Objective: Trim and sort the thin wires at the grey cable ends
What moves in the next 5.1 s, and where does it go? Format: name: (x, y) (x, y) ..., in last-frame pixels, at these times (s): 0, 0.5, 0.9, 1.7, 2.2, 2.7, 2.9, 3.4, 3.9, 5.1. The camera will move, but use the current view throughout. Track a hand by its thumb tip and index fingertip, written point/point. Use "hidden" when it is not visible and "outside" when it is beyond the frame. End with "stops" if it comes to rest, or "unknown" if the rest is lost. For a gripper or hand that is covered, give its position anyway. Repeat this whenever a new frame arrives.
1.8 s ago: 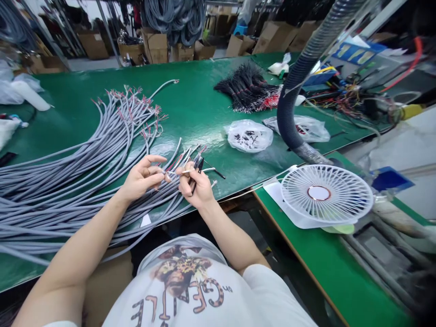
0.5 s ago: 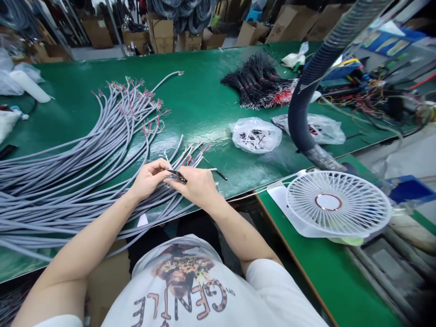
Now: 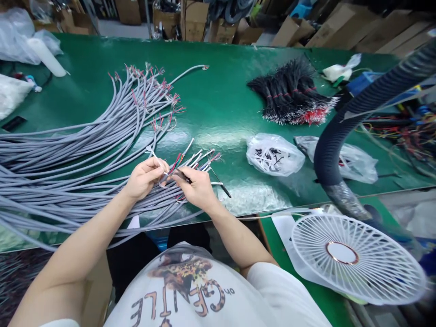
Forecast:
black thread snips: (184, 176) (209, 186) (173, 196) (173, 204) (172, 201) (173, 200) (173, 199) (170, 199) (172, 199) (265, 189)
grey cable with exposed thin wires: (168, 174) (156, 181) (152, 194) (164, 199) (163, 201) (165, 199) (166, 198) (166, 198) (168, 198) (160, 191)
left hand: (165, 169)/(163, 172) (157, 173)/(155, 175) (154, 185)/(155, 185) (165, 192)/(163, 192) (166, 197)/(165, 196) (166, 195)/(165, 194) (168, 192)/(167, 192) (169, 191)/(168, 190) (170, 190)/(167, 188) (173, 198)/(171, 193)
right hand: (172, 176)/(175, 183) (180, 180)/(184, 169) (160, 192)/(164, 197) (167, 213)/(172, 196) (168, 208)/(174, 197) (170, 206)/(173, 198) (171, 206)/(175, 196) (171, 206)/(176, 196) (173, 205)/(176, 200) (245, 181)/(241, 174)

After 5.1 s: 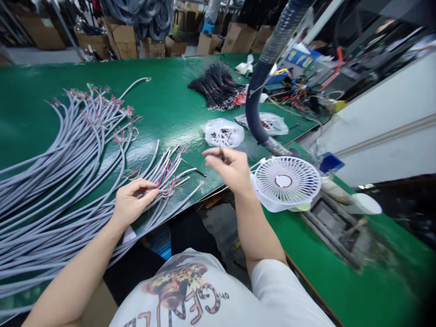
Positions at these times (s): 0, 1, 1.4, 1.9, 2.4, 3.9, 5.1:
black thread snips: (222, 155) (166, 177) (167, 176) (165, 177) (166, 169) (161, 189) (155, 196)
left hand: (158, 191)/(156, 189) (149, 185)/(143, 185) (149, 185)/(144, 183) (144, 188)/(145, 197) (150, 189)/(150, 170) (149, 194)/(151, 180) (145, 187)/(145, 190)
right hand: (207, 155)/(204, 152) (149, 183)/(152, 182) (152, 180)/(154, 182) (150, 182)/(154, 184) (150, 177)/(153, 178) (154, 193)/(149, 188) (151, 200)/(149, 196)

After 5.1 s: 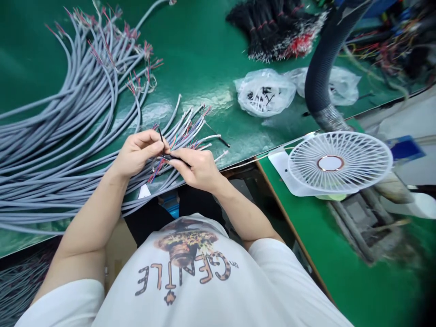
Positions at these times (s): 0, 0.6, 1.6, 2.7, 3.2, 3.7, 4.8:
black thread snips: (173, 158) (173, 157) (287, 86) (193, 130) (236, 112) (224, 118) (234, 123)
left hand: (164, 145)/(162, 149) (163, 145)/(161, 148) (163, 149)/(168, 149) (163, 154)/(167, 152) (76, 59)/(81, 66) (132, 119)/(133, 115) (156, 113)/(157, 109)
right hand: (169, 161)/(167, 157) (168, 161)/(167, 159) (265, 89)/(273, 82) (172, 136)/(171, 139) (237, 117)/(237, 111) (226, 122)/(225, 118) (253, 135)/(245, 130)

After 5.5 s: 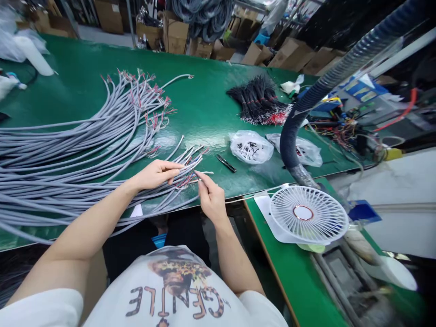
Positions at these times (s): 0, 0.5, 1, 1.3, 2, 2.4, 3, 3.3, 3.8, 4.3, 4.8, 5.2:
short thin grey wire offcut: (197, 174) (197, 174) (195, 172) (186, 182) (194, 172) (175, 189) (188, 170) (189, 170) (188, 169) (188, 169) (188, 168) (183, 171)
left hand: (180, 172)/(187, 169) (179, 172)/(187, 169) (180, 172)/(188, 168) (182, 174)/(187, 171) (181, 170)/(186, 170) (180, 168)/(182, 169) (179, 163)/(178, 171) (179, 163)/(177, 171) (178, 160)/(176, 170) (177, 161)/(176, 170) (177, 161)/(175, 169) (182, 165)/(178, 173)
right hand: (200, 182)/(193, 171) (201, 181)/(194, 171) (199, 179)/(193, 170) (190, 186)/(182, 184) (198, 180)/(191, 170) (185, 189)/(176, 186) (193, 178)/(186, 170) (194, 179)/(186, 170) (192, 178)/(185, 169) (192, 177)/(185, 169) (192, 177)/(185, 169) (189, 180)/(181, 173)

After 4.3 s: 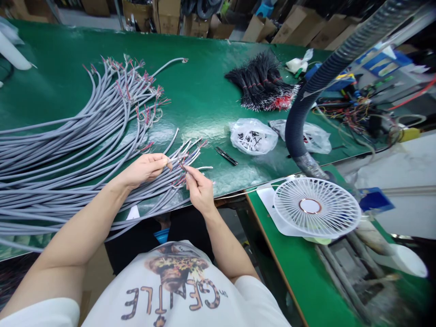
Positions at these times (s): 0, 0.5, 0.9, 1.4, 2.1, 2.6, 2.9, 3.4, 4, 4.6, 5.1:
short thin grey wire offcut: (183, 166) (184, 166) (177, 169) (194, 169) (187, 172) (186, 174) (186, 173) (163, 189) (180, 167) stops
left hand: (169, 159)/(170, 168) (170, 159)/(169, 168) (175, 163)/(172, 171) (174, 167)/(174, 171) (176, 171)/(178, 172) (172, 165)/(170, 170) (173, 165)/(170, 170) (174, 167)/(170, 175) (170, 156)/(166, 167) stops
right hand: (188, 175)/(180, 167) (188, 175)/(180, 167) (184, 179)/(175, 171) (204, 177)/(195, 171) (192, 178)/(185, 176) (188, 178)/(183, 178) (188, 176)/(183, 176) (172, 189)/(162, 187) (182, 172)/(176, 170) stops

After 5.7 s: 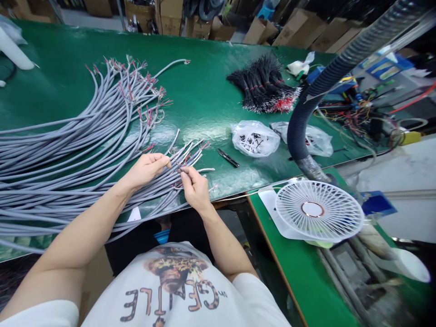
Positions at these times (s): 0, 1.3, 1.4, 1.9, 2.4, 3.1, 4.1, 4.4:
short thin grey wire offcut: (181, 169) (179, 167) (178, 166) (146, 183) (180, 169) (177, 165) (190, 168) (187, 168)
right hand: (183, 173)/(177, 173) (179, 171)/(173, 170) (179, 170)/(173, 170) (158, 185)/(147, 183) (182, 175)/(176, 171) (180, 170)/(174, 167) (193, 172)/(186, 169) (190, 172)/(184, 169)

